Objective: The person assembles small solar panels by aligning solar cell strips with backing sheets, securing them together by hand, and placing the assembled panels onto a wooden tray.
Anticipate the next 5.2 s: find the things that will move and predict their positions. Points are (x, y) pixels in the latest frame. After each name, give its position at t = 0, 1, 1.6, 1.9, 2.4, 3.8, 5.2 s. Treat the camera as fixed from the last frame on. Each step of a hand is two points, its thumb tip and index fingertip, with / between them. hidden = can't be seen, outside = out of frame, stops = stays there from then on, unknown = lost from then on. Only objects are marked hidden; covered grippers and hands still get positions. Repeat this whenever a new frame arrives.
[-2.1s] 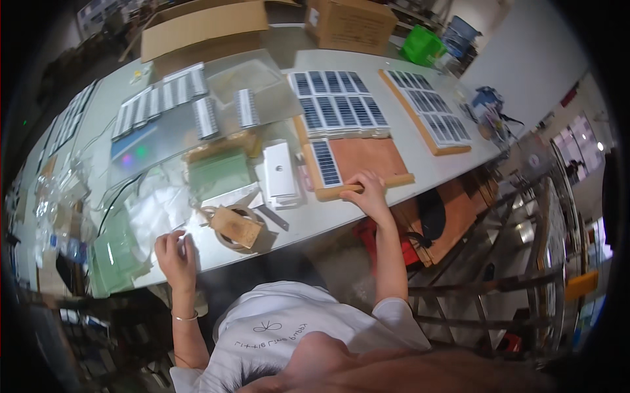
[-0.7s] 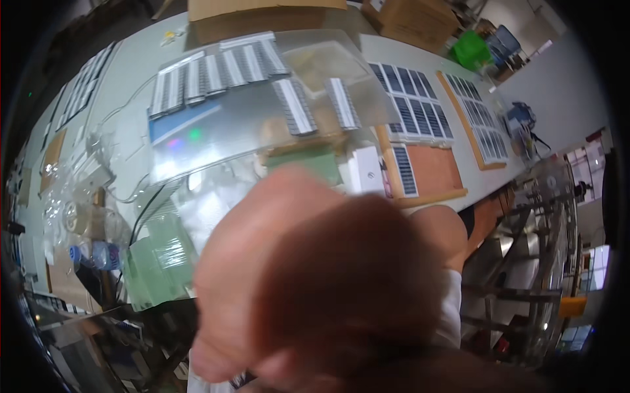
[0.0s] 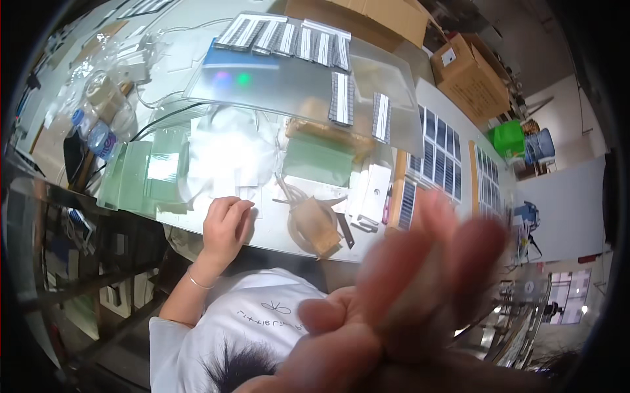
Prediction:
clear glass plate: hidden hidden hidden hidden (342, 189) (318, 223) (323, 224)
translucent film sheet: hidden hidden hidden (245, 179) (252, 198) (318, 223) (323, 224)
solar cell strip: hidden hidden hidden hidden hidden (387, 119) (323, 221)
left hand: (250, 215)/(246, 201) (206, 128)/(205, 123) (235, 189)/(248, 170) (245, 202)/(252, 187) (241, 201)/(243, 198) (296, 262)/(309, 257) (285, 272)/(303, 268)
right hand: (366, 243)/(380, 211) (518, 341)/(511, 328) (400, 352)/(383, 348) (319, 176)/(319, 160) (345, 199)/(343, 158) (325, 198)/(328, 187) (321, 203)/(321, 184)

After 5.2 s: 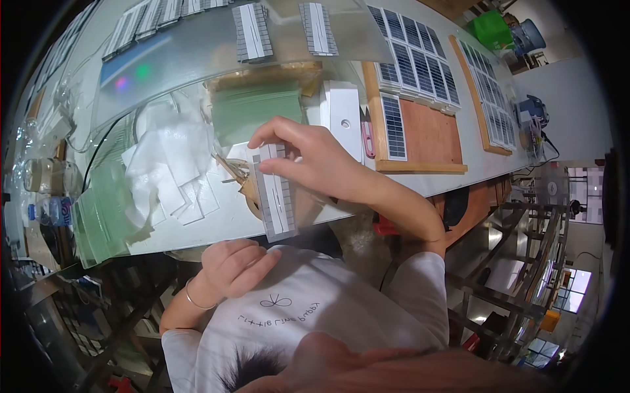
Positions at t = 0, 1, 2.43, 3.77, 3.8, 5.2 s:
solar cell strip: (275, 193) (179, 230) (85, 283) hidden hidden hidden
solar cell strip: (318, 28) (318, 28) (283, 190) (274, 194) (275, 194) hidden
white backing sheet with hole: (345, 124) (345, 124) (345, 124) (345, 124) (345, 124) (276, 198)
left hand: (263, 261)/(277, 254) (180, 248)/(145, 225) (94, 289)/(90, 295) (273, 245)/(282, 235) (273, 246)/(282, 235) (268, 248)/(276, 243)
right hand: (264, 171)/(257, 146) (325, 21)/outside (273, 172)/(263, 148) (281, 162)/(274, 149) (283, 160)/(276, 146) (282, 171)/(274, 152)

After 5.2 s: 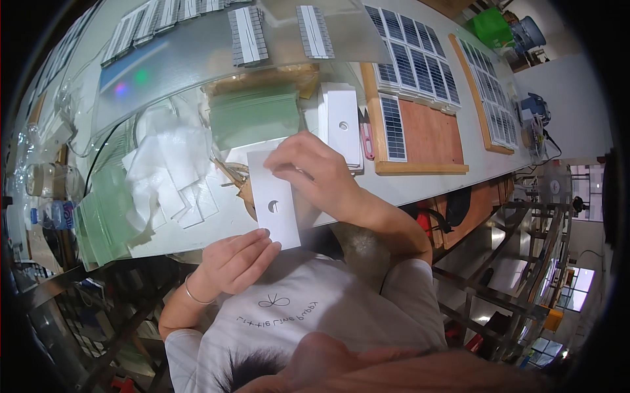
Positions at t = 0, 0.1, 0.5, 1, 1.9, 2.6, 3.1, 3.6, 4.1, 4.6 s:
clear glass plate: hidden hidden hidden (253, 187) (253, 190) (252, 193) (267, 200) (276, 201) (418, 128) (390, 125)
solar cell strip: hidden hidden hidden (253, 187) (253, 190) (252, 193) (267, 200) (276, 201) (417, 128) (390, 125)
white backing sheet with hole: (274, 200) (274, 200) (273, 198) (254, 168) (275, 160) (275, 164) hidden hidden hidden hidden
left hand: (266, 250)/(274, 245) (267, 250)/(274, 245) (266, 246)/(272, 242) (203, 217)/(202, 206) (206, 207)/(207, 207) (203, 214)/(203, 212) (223, 217)/(218, 199) (232, 219)/(210, 186) (199, 204)/(187, 181) (194, 217)/(188, 200)
right hand: (280, 173)/(271, 155) (279, 175)/(271, 166) (281, 174)/(272, 167) (300, 180)/(299, 154) (299, 177)/(306, 152) (299, 180)/(301, 168) (305, 185)/(309, 160) (310, 195)/(302, 171) (421, 137)/(421, 124) (400, 131)/(408, 119)

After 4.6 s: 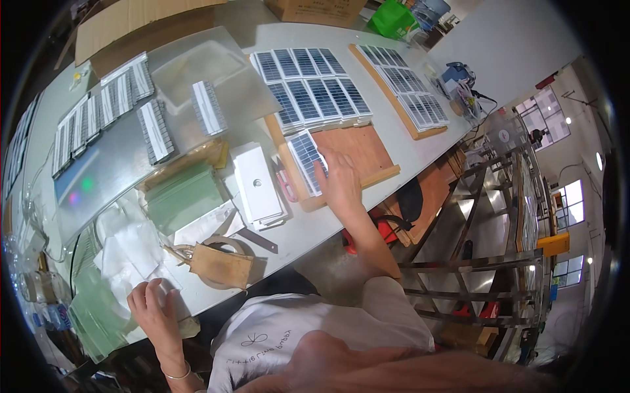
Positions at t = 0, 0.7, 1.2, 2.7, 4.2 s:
clear glass plate: hidden (179, 214) (224, 252) (223, 261) (220, 265)
translucent film sheet: hidden (134, 239) (135, 262) (223, 261) (220, 265)
solar cell strip: hidden (209, 107) (209, 107) (209, 107) (217, 266)
left hand: (168, 296)/(158, 283) (157, 256)/(150, 240) (117, 271)/(118, 269) (238, 307)/(241, 294) (242, 317)/(244, 315)
right hand: (319, 163)/(323, 149) (192, 210)/(172, 196) (223, 256)/(193, 227) (208, 230)/(207, 222) (206, 255)/(193, 235)

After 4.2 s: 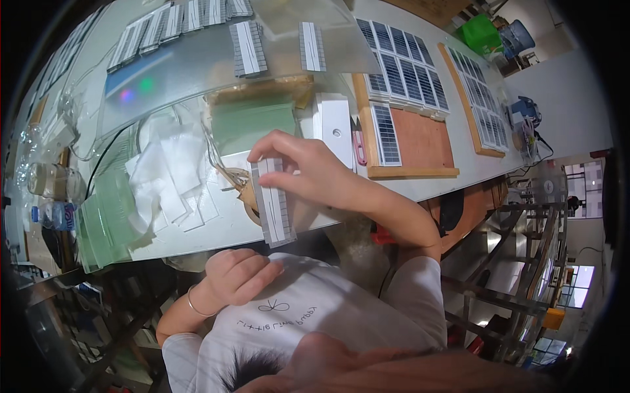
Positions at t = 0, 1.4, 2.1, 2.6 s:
clear glass plate: (275, 201) (273, 199) (257, 178) hidden
solar cell strip: (274, 200) (272, 198) (256, 177) hidden
white backing sheet with hole: (337, 132) (334, 135) (285, 207) (273, 205)
left hand: (272, 264)/(279, 262) (273, 248)/(282, 243) (269, 252)/(272, 257) (267, 253)/(275, 249)
right hand: (263, 186)/(255, 161) (336, 115)/(336, 97) (296, 174)/(283, 149) (274, 183)/(266, 173)

